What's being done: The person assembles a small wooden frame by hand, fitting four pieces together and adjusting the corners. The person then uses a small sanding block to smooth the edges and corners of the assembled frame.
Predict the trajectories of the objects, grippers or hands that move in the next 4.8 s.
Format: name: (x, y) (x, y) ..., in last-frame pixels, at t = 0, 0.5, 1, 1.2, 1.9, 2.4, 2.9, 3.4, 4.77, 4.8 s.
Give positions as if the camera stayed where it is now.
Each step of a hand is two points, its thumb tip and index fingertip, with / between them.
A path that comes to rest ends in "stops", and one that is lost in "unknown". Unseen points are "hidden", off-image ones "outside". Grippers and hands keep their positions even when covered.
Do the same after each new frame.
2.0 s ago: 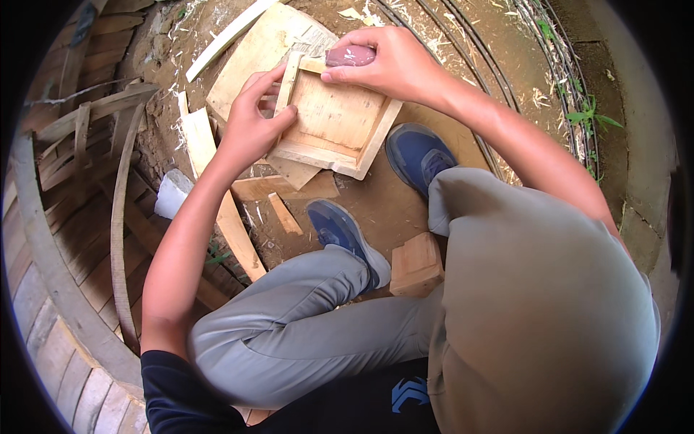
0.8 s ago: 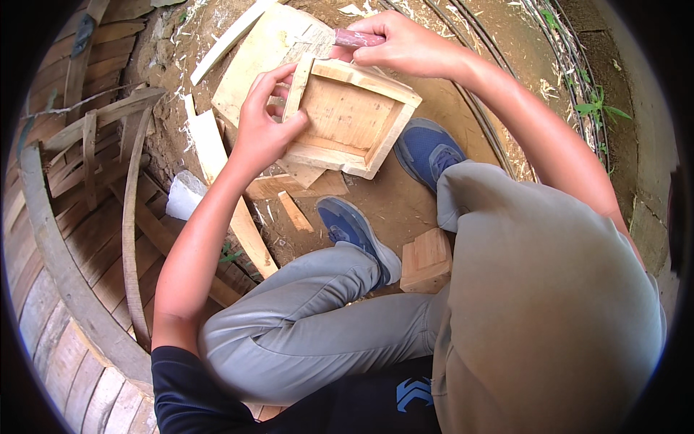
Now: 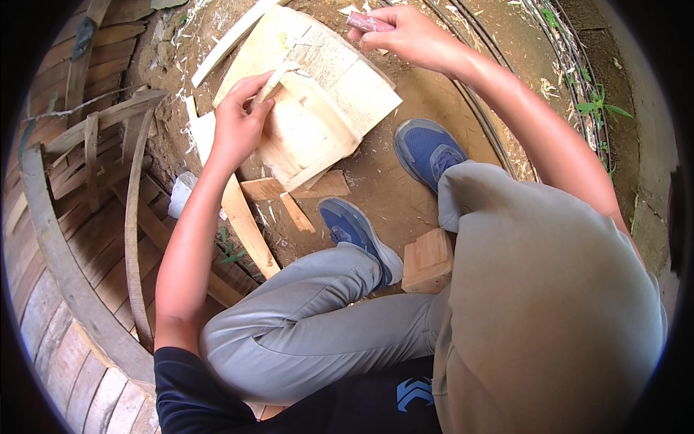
small wooden tray-like frame: (306, 128) (294, 142) (290, 146) (278, 147) (273, 146) (273, 141) (303, 133) (310, 134) (299, 139) (299, 139)
reddish-brown sanding block: (370, 24) (366, 25) (369, 24) (369, 23) (371, 23) (383, 10) (330, 20) (310, 30) (303, 50) (302, 52)
left hand: (269, 103)/(273, 74) (269, 105)/(276, 75) (287, 111)/(290, 76) (292, 113)/(288, 76) (283, 103)/(286, 81) (279, 97)/(283, 76) (276, 102)/(279, 76) (285, 105)/(290, 80) (264, 113)/(281, 81) (263, 113)/(281, 80)
right hand: (358, 38)/(345, 31) (359, 47)/(353, 40) (360, 44)/(354, 39) (360, 44)/(354, 39) (361, 43)/(354, 37) (372, 28)/(366, 27) (329, 31)/(340, 30) (314, 32)/(323, 32) (314, 54)/(315, 41) (315, 55)/(316, 42)

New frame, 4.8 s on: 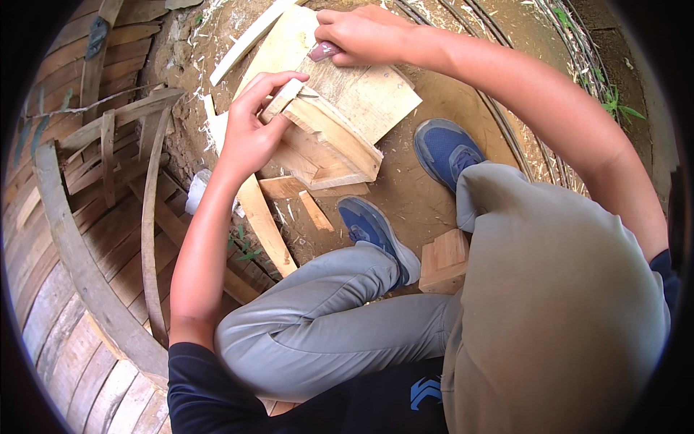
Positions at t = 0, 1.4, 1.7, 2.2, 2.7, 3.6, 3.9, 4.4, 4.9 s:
small wooden tray-like frame: (322, 137) (321, 111) (321, 111) (321, 109) (324, 115) (315, 142) (317, 131) (322, 116) (334, 109)
reddish-brown sanding block: (324, 50) (318, 30) (315, 35) (313, 47) (316, 41) (309, 78) (308, 64) (309, 53) (334, 35)
left hand: (286, 109)/(304, 77) (278, 87)/(278, 55) (279, 89)/(278, 56) (275, 90)/(272, 59) (280, 102)/(279, 65) (270, 117)/(261, 103) (266, 106)/(264, 84) (260, 87)/(269, 58) (335, 111)/(292, 63)
right hand: (337, 53)/(337, 40) (303, 63)/(285, 32) (301, 64)/(287, 36) (298, 78)/(281, 47) (300, 88)/(290, 72) (302, 134)/(280, 104) (288, 115)/(284, 86) (293, 89)/(297, 73) outside

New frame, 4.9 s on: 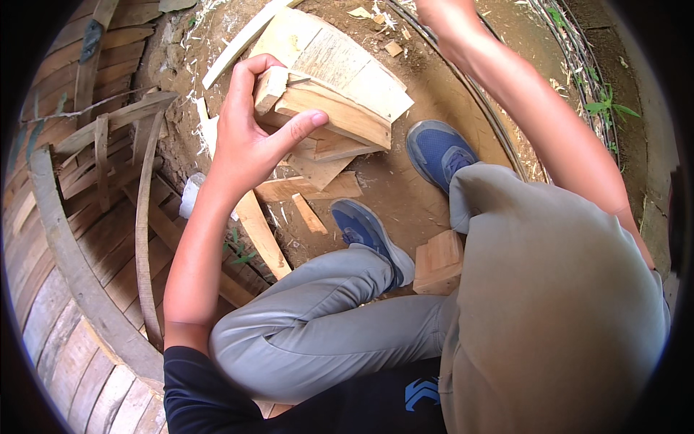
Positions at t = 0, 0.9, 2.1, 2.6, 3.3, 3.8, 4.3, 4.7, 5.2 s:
small wooden tray-like frame: (323, 113) (288, 115) (319, 136) (321, 136) (332, 136) (355, 124) (360, 122) stops
reddish-brown sanding block: (323, 38) (362, 13) (362, 50) (373, 76) (384, 91) (387, 53) (358, 46) (353, 50) (353, 43)
left hand: (324, 115)/(281, 67) (246, 86)/(234, 70) (307, 100)/(280, 82) (333, 106)/(326, 85) (330, 100)/(328, 85) (329, 100)/(315, 88) (344, 92)/(328, 69) stops
right hand: outside (352, 8)/(364, 31) (351, 56)/(344, 51) (371, 82)/(362, 76) (416, 88)/(384, 84) (391, 55)/(376, 46) (355, 50)/(348, 46) (351, 49)/(345, 43) (351, 46)/(348, 40)

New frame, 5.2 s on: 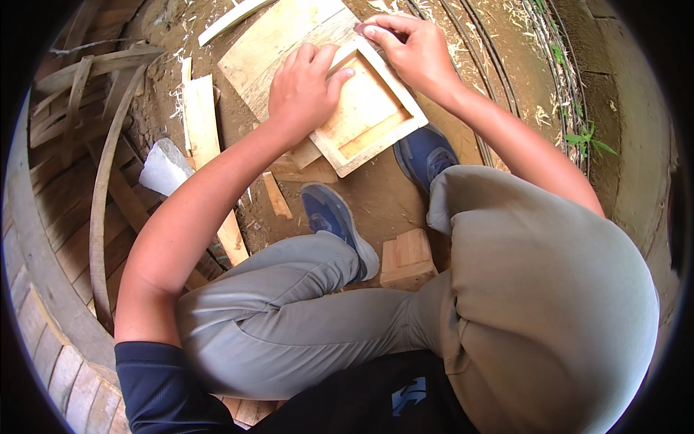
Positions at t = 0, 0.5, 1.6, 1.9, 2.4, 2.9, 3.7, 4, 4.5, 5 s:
small wooden tray-like frame: (359, 105) (359, 104) (361, 106) (362, 106) (361, 106) (361, 108) (365, 106) (361, 106) (359, 106) (334, 96)
reddish-brown sanding block: (371, 29) (353, 26) hidden hidden hidden hidden (352, 32) (340, 33) (340, 28) (348, 22)
left hand: (349, 71)/(333, 50) (348, 71)/(332, 52) (350, 72)/(333, 51) (352, 72)/(334, 52) (351, 71)/(332, 53) (351, 72)/(331, 54) (353, 72)/(334, 53) (351, 72)/(330, 53) (347, 73)/(329, 55) (303, 70)/(325, 29)
right hand: (370, 31)/(367, 25) (363, 23)/(362, 24) (365, 27)/(369, 23) (364, 28)/(365, 22) (363, 33)/(369, 25) (364, 34)/(366, 26) (357, 37)/(352, 36) (343, 37)/(343, 42) (342, 35)/(347, 35) (366, 24)/(380, 31)

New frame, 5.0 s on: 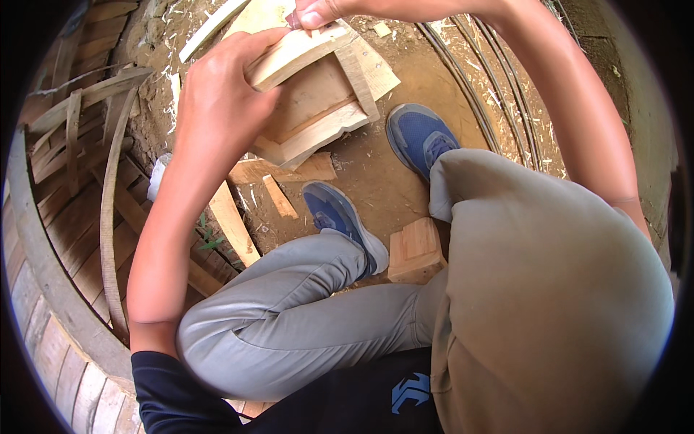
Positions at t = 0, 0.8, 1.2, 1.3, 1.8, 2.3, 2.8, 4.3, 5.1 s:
small wooden tray-like frame: (306, 95) (285, 98) (278, 61) (281, 51) (277, 55) (281, 50) (281, 50) (279, 51) (277, 56)
reddish-brown sanding block: (296, 20) (306, 4) outside outside outside (316, 16) (307, 13) (330, 10) (299, 22)
left hand: (270, 76)/(284, 30) (251, 89)/(248, 43) (294, 67)/(263, 26) (294, 62)/(261, 22) (290, 62)/(261, 23) (291, 62)/(264, 26) (291, 66)/(261, 25) (288, 67)/(260, 28) (287, 68)/(261, 35)
right hand: (312, 18)/(335, 20) outside outside (315, 6)/outside outside (313, 23)/(309, 13) (293, 13)/(296, 9) (302, 4)/(313, 3) (288, 8)/(311, 5)

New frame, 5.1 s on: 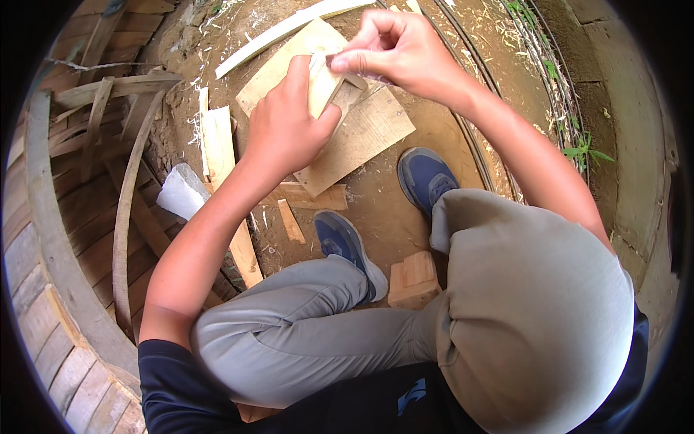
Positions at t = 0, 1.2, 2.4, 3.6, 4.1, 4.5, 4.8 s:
small wooden tray-like frame: (325, 91) (302, 138) (306, 143) (300, 134) (303, 142) (303, 140) (303, 128)
reddish-brown sanding block: (352, 67) outside (353, 65) (331, 78) (297, 109) (294, 84) (300, 33)
left hand: (333, 104)/(314, 70) (298, 134)/(281, 90) (325, 160)/(286, 88) (318, 130)/(276, 97) (315, 133)/(268, 91) (313, 135)/(264, 85) (316, 133)/(270, 93)
right hand: (346, 54)/(364, 54) outside (340, 78)/(355, 58) (321, 87)/(324, 72) (300, 103)/(292, 101) (299, 90)/(291, 89) (302, 27)/(297, 42)

